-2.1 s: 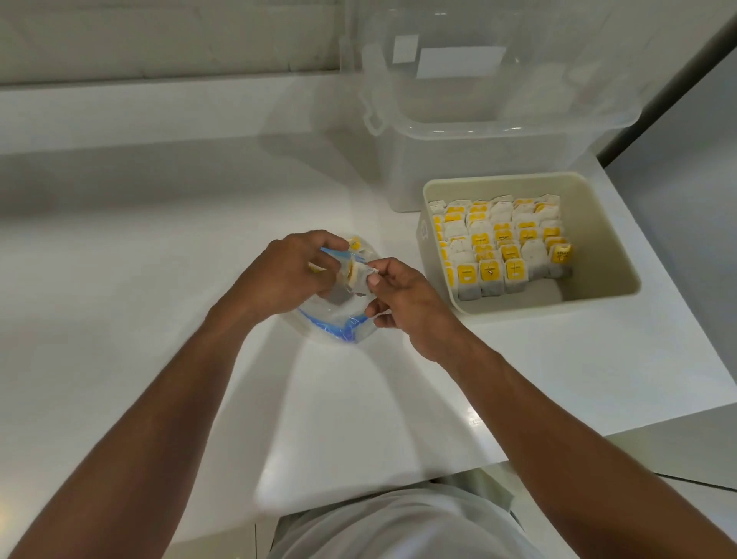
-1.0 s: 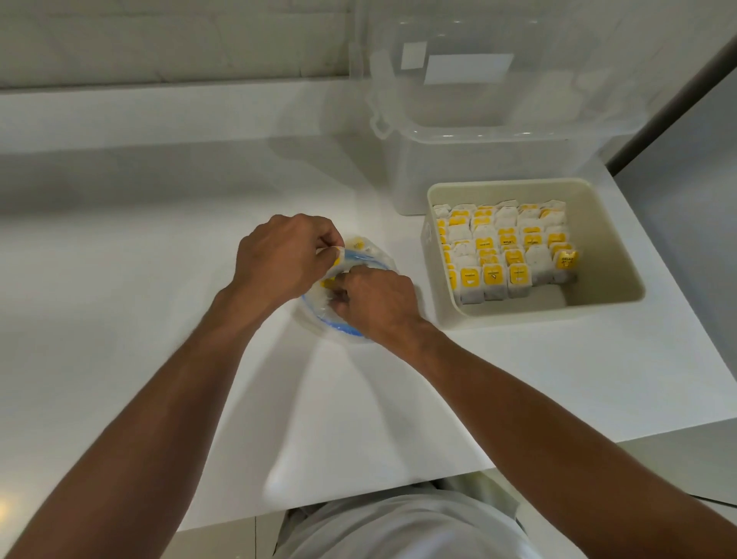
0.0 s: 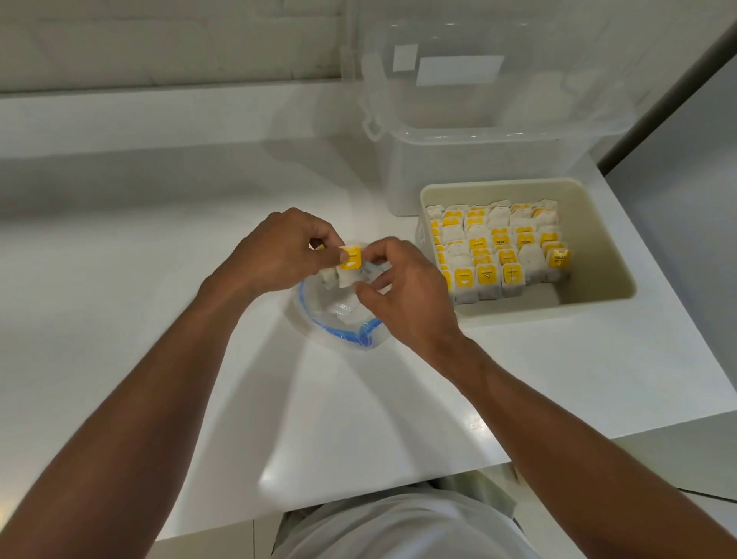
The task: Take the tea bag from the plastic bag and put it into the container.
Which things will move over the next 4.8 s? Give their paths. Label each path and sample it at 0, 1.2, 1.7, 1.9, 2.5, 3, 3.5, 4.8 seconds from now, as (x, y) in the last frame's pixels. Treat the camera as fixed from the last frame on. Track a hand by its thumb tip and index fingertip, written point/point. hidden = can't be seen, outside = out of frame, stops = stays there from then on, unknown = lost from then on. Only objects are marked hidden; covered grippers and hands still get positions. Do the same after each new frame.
tea bag with yellow tag: (328, 273) (341, 258) (350, 252) (373, 250) (501, 224) (557, 255) (542, 278) (544, 269)
tea bag with yellow tag: (350, 264) (365, 264) (370, 264) (400, 255) (537, 230) (595, 251) (591, 271) (564, 271)
left hand: (352, 256)/(344, 263) (342, 250)/(352, 246) (354, 238)/(355, 235) (376, 233)/(377, 231) (492, 217)/(497, 211) (544, 254)/(546, 246) (536, 264)/(530, 258) (543, 283)/(513, 228)
right hand: (359, 276)/(368, 253) (371, 250)/(372, 253) (374, 247)/(378, 248) (404, 238)/(408, 239) (545, 226)/(537, 218) (589, 238)/(580, 236) (574, 234)/(593, 241) (554, 287)/(546, 236)

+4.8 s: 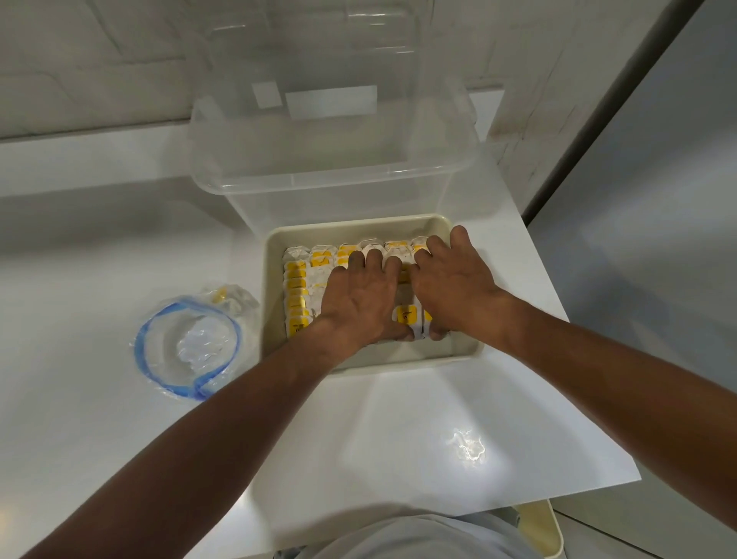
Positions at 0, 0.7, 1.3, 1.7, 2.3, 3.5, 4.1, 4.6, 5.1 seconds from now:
left hand: (415, 328)/(385, 267) (413, 325)/(378, 262) (389, 336)/(364, 270) (353, 338)/(342, 272) (335, 335)/(329, 267) (297, 312)/(294, 265) (191, 348)/(176, 327) (189, 384)/(194, 355) (186, 318)/(188, 293)
right hand: (427, 332)/(424, 276) (429, 331)/(426, 269) (418, 330)/(423, 271) (393, 337)/(397, 274) (372, 330)/(377, 276) (315, 329)/(332, 293) (209, 350)/(226, 340) (215, 399)/(211, 389) (192, 361)/(196, 337)

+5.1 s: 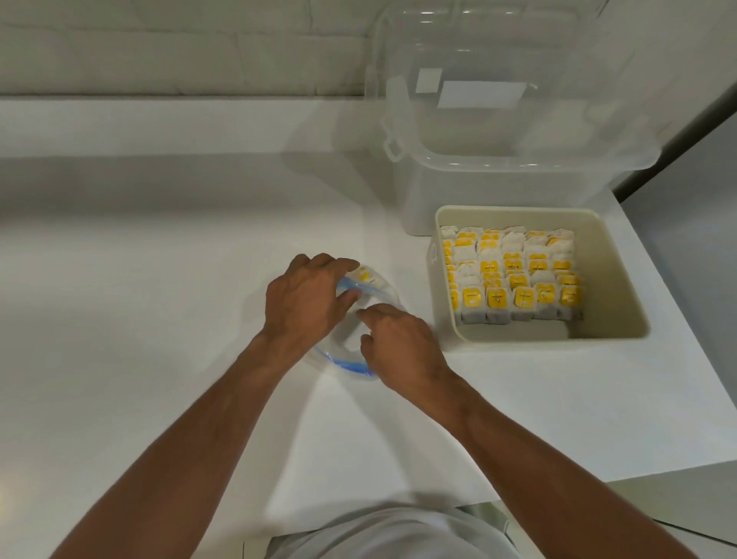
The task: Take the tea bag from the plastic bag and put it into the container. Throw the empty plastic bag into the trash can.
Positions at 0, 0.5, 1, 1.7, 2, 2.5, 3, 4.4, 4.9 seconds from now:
clear plastic bag with blue zip: (351, 323) (354, 307) (349, 320) (345, 316) (359, 329) stops
tea bag with yellow tag: (365, 275) (356, 280) (359, 290) (361, 291) (391, 274) (456, 259) (526, 321) (522, 313) (520, 321)
left hand: (354, 287)/(351, 264) (356, 262)/(352, 272) (357, 278)/(344, 301) (332, 274)/(343, 244) (392, 301)/(393, 287) (464, 283)/(457, 266) (408, 262)/(401, 256) (376, 256)/(376, 257) (377, 258)/(376, 261)
right hand: (365, 328)/(359, 307) (377, 302)/(381, 273) (358, 289)/(370, 293) (370, 285)/(366, 266) (402, 273)/(402, 258) (476, 254)/(473, 249) (533, 312)/(523, 315) (520, 305)/(538, 278) (532, 302)/(545, 303)

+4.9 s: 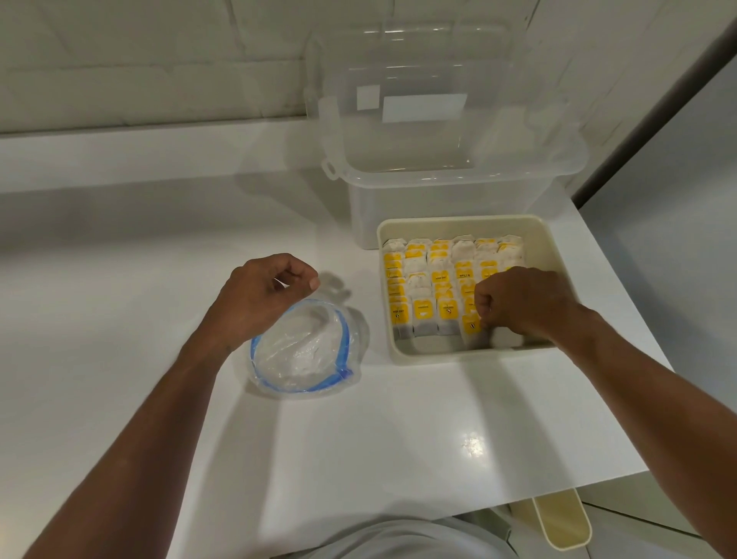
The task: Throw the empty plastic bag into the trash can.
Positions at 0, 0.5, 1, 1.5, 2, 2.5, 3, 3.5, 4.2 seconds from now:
clear plastic bag with blue zip: (303, 346) (303, 346) (303, 346) (279, 350) (250, 351) (351, 373) (665, 539) (607, 521) (586, 514)
left hand: (315, 278)/(315, 280) (311, 281)/(312, 282) (293, 319)/(291, 296) (263, 314)/(272, 320) (241, 297)/(251, 313) (373, 387)/(367, 337) outside/(709, 527) outside (577, 506)/(575, 498)
right hand: (482, 310)/(492, 311) (467, 316)/(488, 305) (328, 346)/(349, 326) (308, 352)/(321, 335) (261, 340)/(257, 333) (363, 315)/(336, 311) outside/(627, 449) outside (583, 516)/(592, 513)

